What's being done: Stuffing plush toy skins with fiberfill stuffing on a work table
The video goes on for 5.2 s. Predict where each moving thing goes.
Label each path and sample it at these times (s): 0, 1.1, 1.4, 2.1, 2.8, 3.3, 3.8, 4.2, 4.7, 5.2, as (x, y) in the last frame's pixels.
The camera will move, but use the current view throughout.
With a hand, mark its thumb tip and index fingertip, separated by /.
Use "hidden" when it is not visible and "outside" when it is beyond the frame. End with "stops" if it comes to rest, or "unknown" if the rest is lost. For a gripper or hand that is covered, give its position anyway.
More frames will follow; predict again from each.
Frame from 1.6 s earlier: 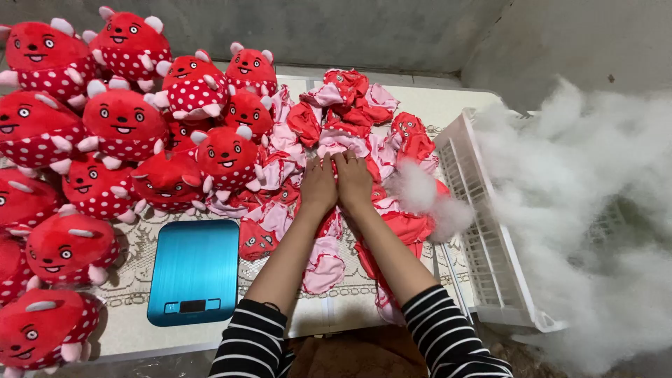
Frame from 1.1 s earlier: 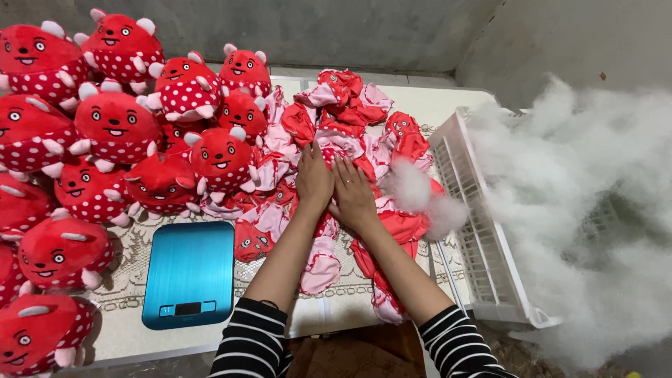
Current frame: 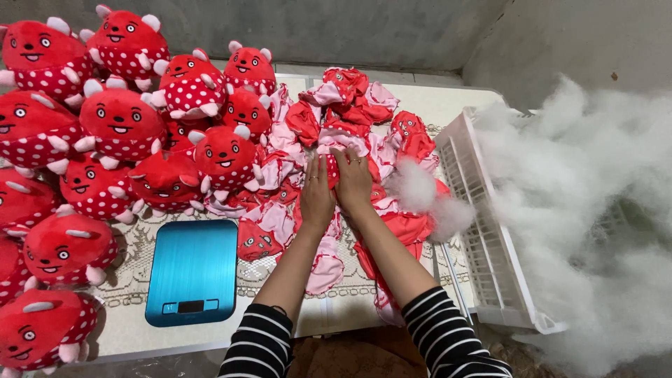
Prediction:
right hand: (345, 175)/(333, 149) (329, 163)/(326, 149) (338, 178)/(334, 153) (336, 187)/(331, 161) (336, 204)/(333, 171) (332, 183)/(327, 162) (342, 185)/(335, 159) (338, 180)/(333, 161) (333, 183)/(333, 172) (346, 179)/(337, 170)

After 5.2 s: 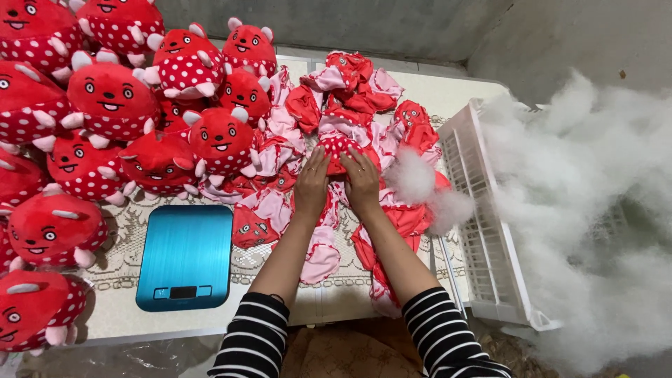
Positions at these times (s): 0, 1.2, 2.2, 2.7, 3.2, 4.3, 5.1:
right hand: (348, 167)/(340, 157) (342, 171)/(335, 133) (342, 148)/(335, 137) (345, 159)/(336, 144) (345, 173)/(343, 132) (345, 173)/(339, 147) (345, 167)/(337, 156)

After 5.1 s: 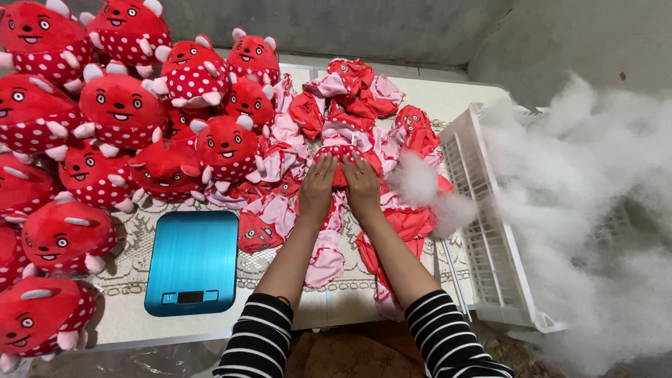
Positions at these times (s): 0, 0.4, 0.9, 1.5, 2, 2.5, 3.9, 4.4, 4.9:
white fiberfill clump: (434, 195) (434, 195) (434, 195) (452, 205) (454, 208) (457, 208) (443, 200) stops
small white fiberfill tuft: hidden hidden hidden (403, 174) (408, 182) (408, 181) (352, 171) (346, 179) (345, 179)
left hand: (326, 175)/(336, 158) (331, 170)/(338, 161) (332, 172)/(343, 159) (393, 177)/(400, 147) (404, 176)/(407, 168) (400, 173)/(401, 171) (339, 174)/(335, 149) stops
right hand: (346, 172)/(339, 162) (347, 170)/(342, 162) (349, 172)/(343, 161) (402, 190)/(417, 159) (408, 198)/(416, 171) (423, 177)/(420, 177) (345, 185)/(342, 167) (351, 164)/(346, 150) (348, 194)/(347, 173)

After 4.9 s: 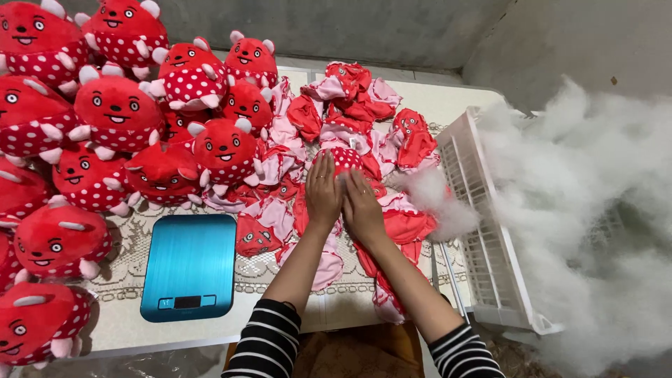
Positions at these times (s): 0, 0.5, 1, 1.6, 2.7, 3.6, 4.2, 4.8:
left hand: (337, 176)/(332, 155) (339, 176)/(335, 156) (339, 177)/(336, 154) (333, 179)/(330, 155) (332, 181)/(329, 158) (330, 183)/(330, 156) (334, 178)/(333, 150) (338, 158)/(330, 140)
right hand: (345, 195)/(344, 175) (346, 172)/(341, 148) (339, 177)/(341, 141) (343, 161)/(334, 143) (329, 164)/(319, 143) (331, 162)/(322, 141) (344, 179)/(335, 144) (343, 176)/(337, 155)

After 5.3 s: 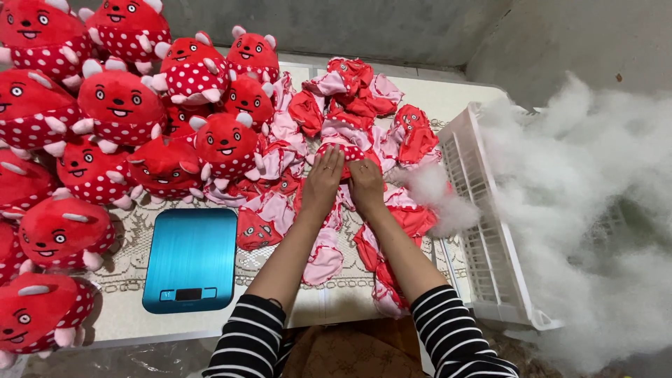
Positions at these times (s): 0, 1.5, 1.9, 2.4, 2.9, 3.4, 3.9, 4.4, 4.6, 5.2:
left hand: (333, 176)/(343, 152) (343, 177)/(345, 158) (327, 174)/(329, 161) (345, 175)/(345, 161) (335, 177)/(337, 149) (336, 176)/(337, 150) (329, 178)/(332, 151) (329, 177)/(330, 150) (328, 177)/(332, 151) (331, 178)/(340, 150)
right hand: (351, 169)/(348, 165) (348, 171)/(348, 166) (340, 176)/(338, 154) (354, 172)/(349, 170) (349, 174)/(350, 140) (347, 166)/(334, 134) (345, 155)/(335, 138) (355, 178)/(333, 152) (351, 162)/(336, 139) (356, 180)/(341, 146)

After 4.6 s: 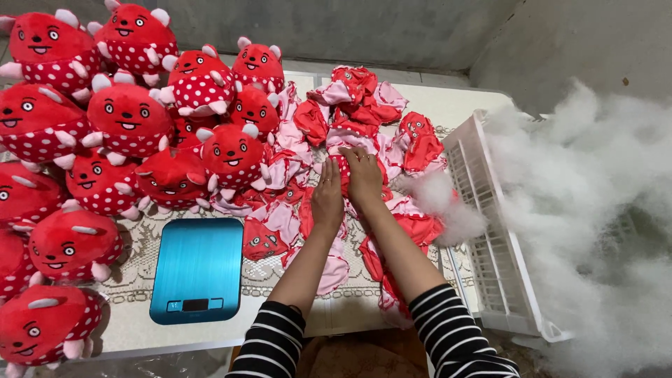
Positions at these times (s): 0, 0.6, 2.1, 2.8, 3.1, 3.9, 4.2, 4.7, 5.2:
white fiberfill clump: (445, 206) (445, 206) (453, 212) (449, 209) (458, 214) (462, 216) (461, 214) (460, 216) (474, 225)
left hand: (333, 186)/(336, 160) (335, 187)/(344, 160) (415, 192)/(419, 180) (400, 195)/(402, 186) (406, 196)/(404, 189) (417, 186)/(422, 174) (415, 189)/(415, 187) (407, 185)/(407, 182) (406, 187)/(405, 172)
right hand: (355, 171)/(340, 148) (360, 189)/(345, 155) (421, 202)/(426, 173) (415, 209)/(427, 170) (416, 202)/(411, 176) (422, 198)/(425, 168) (423, 195)/(423, 172) (432, 192)/(431, 192) (425, 199)/(436, 164)

